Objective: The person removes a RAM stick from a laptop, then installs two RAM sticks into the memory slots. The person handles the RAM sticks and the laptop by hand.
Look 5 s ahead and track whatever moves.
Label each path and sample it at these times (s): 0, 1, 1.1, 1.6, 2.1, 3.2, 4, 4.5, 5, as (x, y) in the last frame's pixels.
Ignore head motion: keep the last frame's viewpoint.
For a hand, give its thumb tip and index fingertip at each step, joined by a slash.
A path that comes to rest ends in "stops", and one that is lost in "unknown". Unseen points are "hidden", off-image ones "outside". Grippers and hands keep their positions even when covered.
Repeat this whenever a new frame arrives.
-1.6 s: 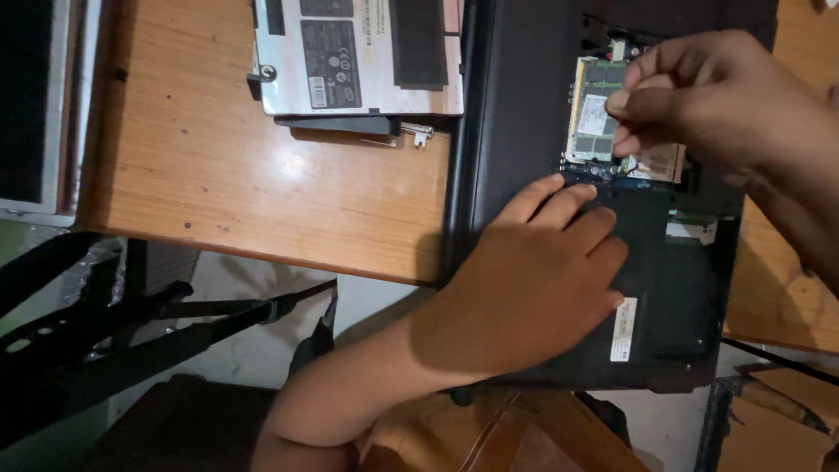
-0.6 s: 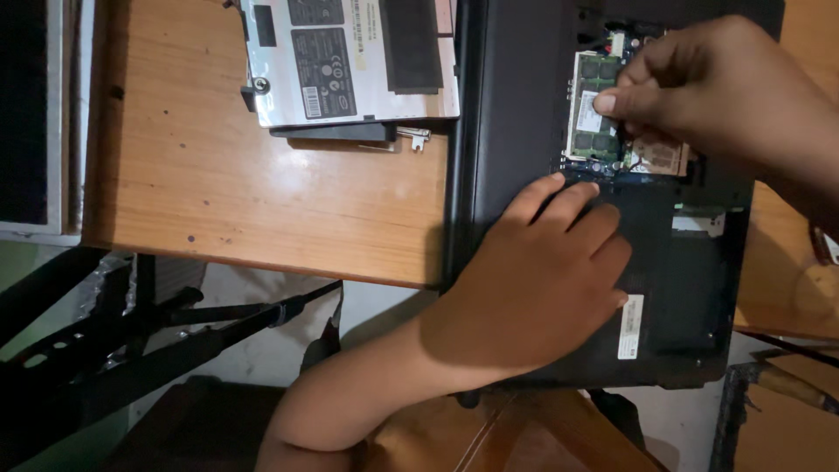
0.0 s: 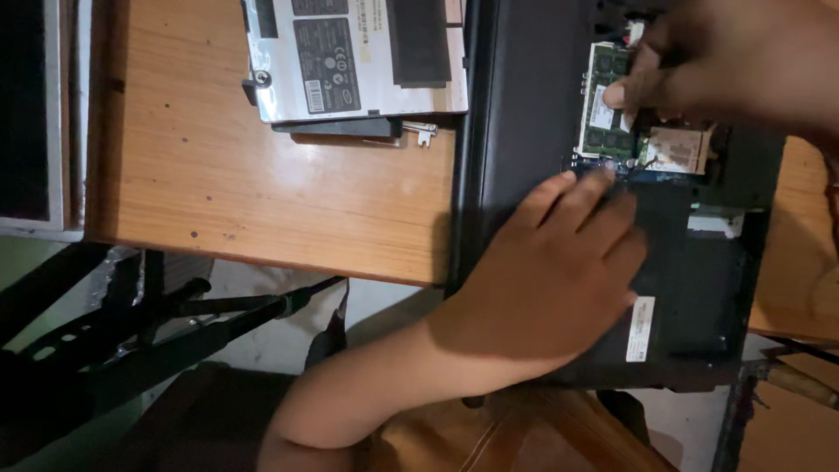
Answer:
green RAM stick with white labels: (610, 102) (603, 67) stops
left hand: (634, 297)/(634, 225) (612, 284)/(603, 176) (610, 278)/(605, 178) (640, 138)/(629, 129) (620, 148)/(625, 131) (628, 136)/(628, 135) (643, 141)/(639, 125) (640, 138)/(633, 128) (633, 166)/(618, 158)
right hand: (614, 101)/(660, 114) (685, 155)/(675, 130) (690, 145)/(675, 123) (703, 135)/(676, 122) (682, 149)/(658, 124) (658, 137)/(658, 133) (660, 133)/(668, 120) (660, 133)/(667, 119) (670, 138)/(682, 123)

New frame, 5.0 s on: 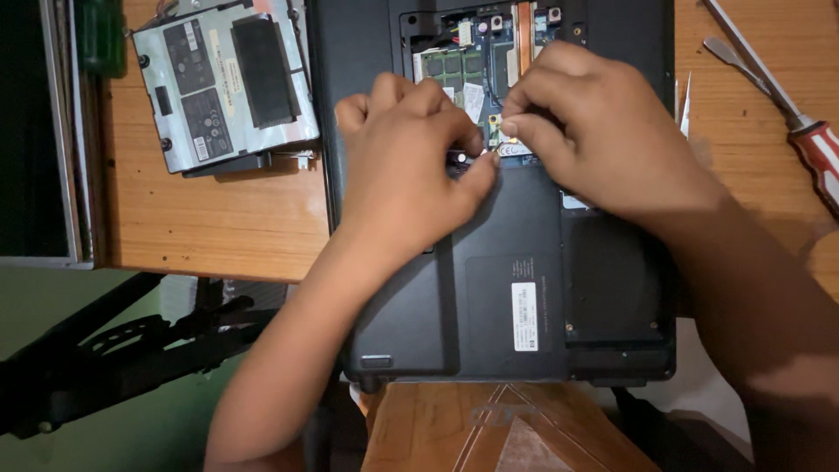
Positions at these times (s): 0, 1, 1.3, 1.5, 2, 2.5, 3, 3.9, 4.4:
left hand: (486, 161)/(468, 157) (496, 134)/(478, 137) (492, 134)/(481, 135) (486, 138)/(481, 136) (473, 160)/(472, 149) (465, 170)/(468, 163) (466, 169)/(471, 171) (504, 152)/(487, 145) (496, 141)/(488, 133)
right hand: (511, 128)/(519, 112) (527, 116)/(539, 99) (524, 155)/(528, 131) (524, 170)/(525, 146) (499, 160)/(506, 145) (514, 155)/(526, 141) (515, 140)/(522, 126) (511, 145)/(516, 118) (538, 164)/(536, 146)

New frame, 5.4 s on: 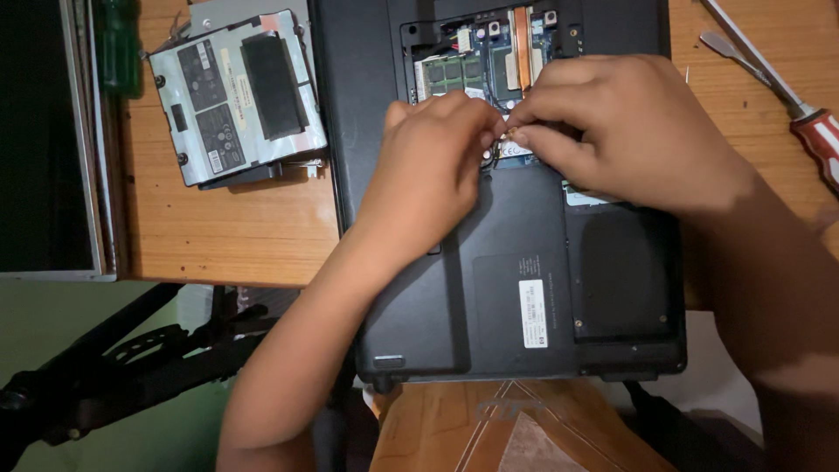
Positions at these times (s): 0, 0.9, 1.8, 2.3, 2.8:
left hand: (485, 136)/(492, 135) (494, 140)/(482, 136) (507, 153)/(484, 144) (493, 143)/(492, 134) (488, 135)/(480, 129)
right hand: (520, 138)/(521, 121) (519, 158)/(516, 130) (513, 143)/(511, 130) (521, 145)/(521, 125) (522, 147)/(527, 129)

